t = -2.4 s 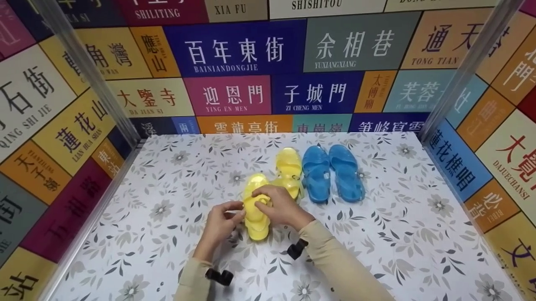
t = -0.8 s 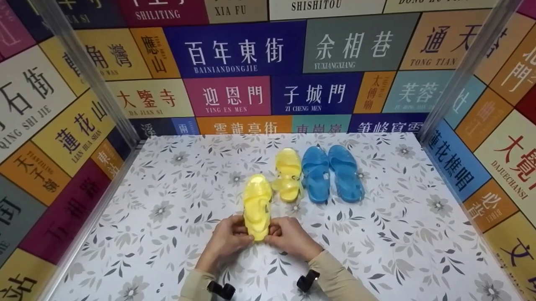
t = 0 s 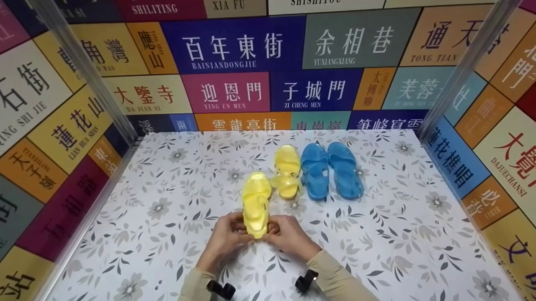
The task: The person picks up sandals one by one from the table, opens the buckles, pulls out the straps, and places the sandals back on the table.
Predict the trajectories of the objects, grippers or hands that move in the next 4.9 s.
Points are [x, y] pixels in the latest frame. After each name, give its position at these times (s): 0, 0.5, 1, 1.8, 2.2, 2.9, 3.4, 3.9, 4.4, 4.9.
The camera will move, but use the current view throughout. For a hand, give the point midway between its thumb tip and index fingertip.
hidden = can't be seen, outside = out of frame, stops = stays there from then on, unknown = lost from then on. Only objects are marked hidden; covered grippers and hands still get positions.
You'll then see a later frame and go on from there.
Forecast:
yellow sandal: [256, 205] [253, 198] [254, 185] [254, 180] [254, 176] stops
left hand: [258, 223] [254, 215] [253, 201] [256, 194] [256, 191] [257, 187] [255, 194] [263, 206] [281, 197] [290, 190]
right hand: [270, 231] [268, 224] [265, 207] [263, 201] [262, 198] [263, 194] [269, 200] [282, 209] [301, 202] [298, 195]

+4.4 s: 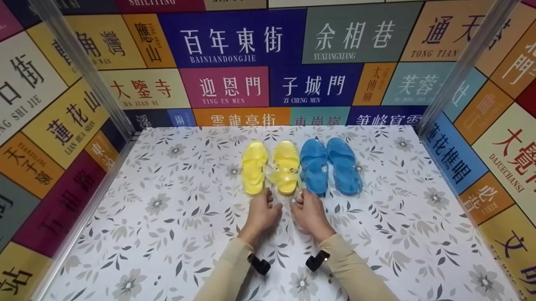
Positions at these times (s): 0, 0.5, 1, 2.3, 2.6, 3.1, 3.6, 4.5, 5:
yellow sandal: [286, 168] [287, 167] [287, 170] [285, 188] [285, 192] stops
left hand: [280, 193] [289, 186] [288, 187] [286, 208] [285, 213] [285, 217] [285, 191] [299, 199] [300, 199]
right hand: [300, 197] [297, 191] [299, 189] [299, 210] [297, 216] [299, 219] [306, 203] stops

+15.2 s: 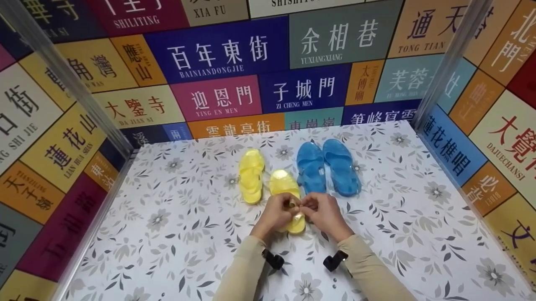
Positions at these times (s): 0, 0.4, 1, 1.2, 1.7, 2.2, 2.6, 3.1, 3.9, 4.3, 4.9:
right hand: [305, 203] [305, 203] [305, 204] [305, 204] [304, 204] [305, 192] [300, 192] [301, 198] stops

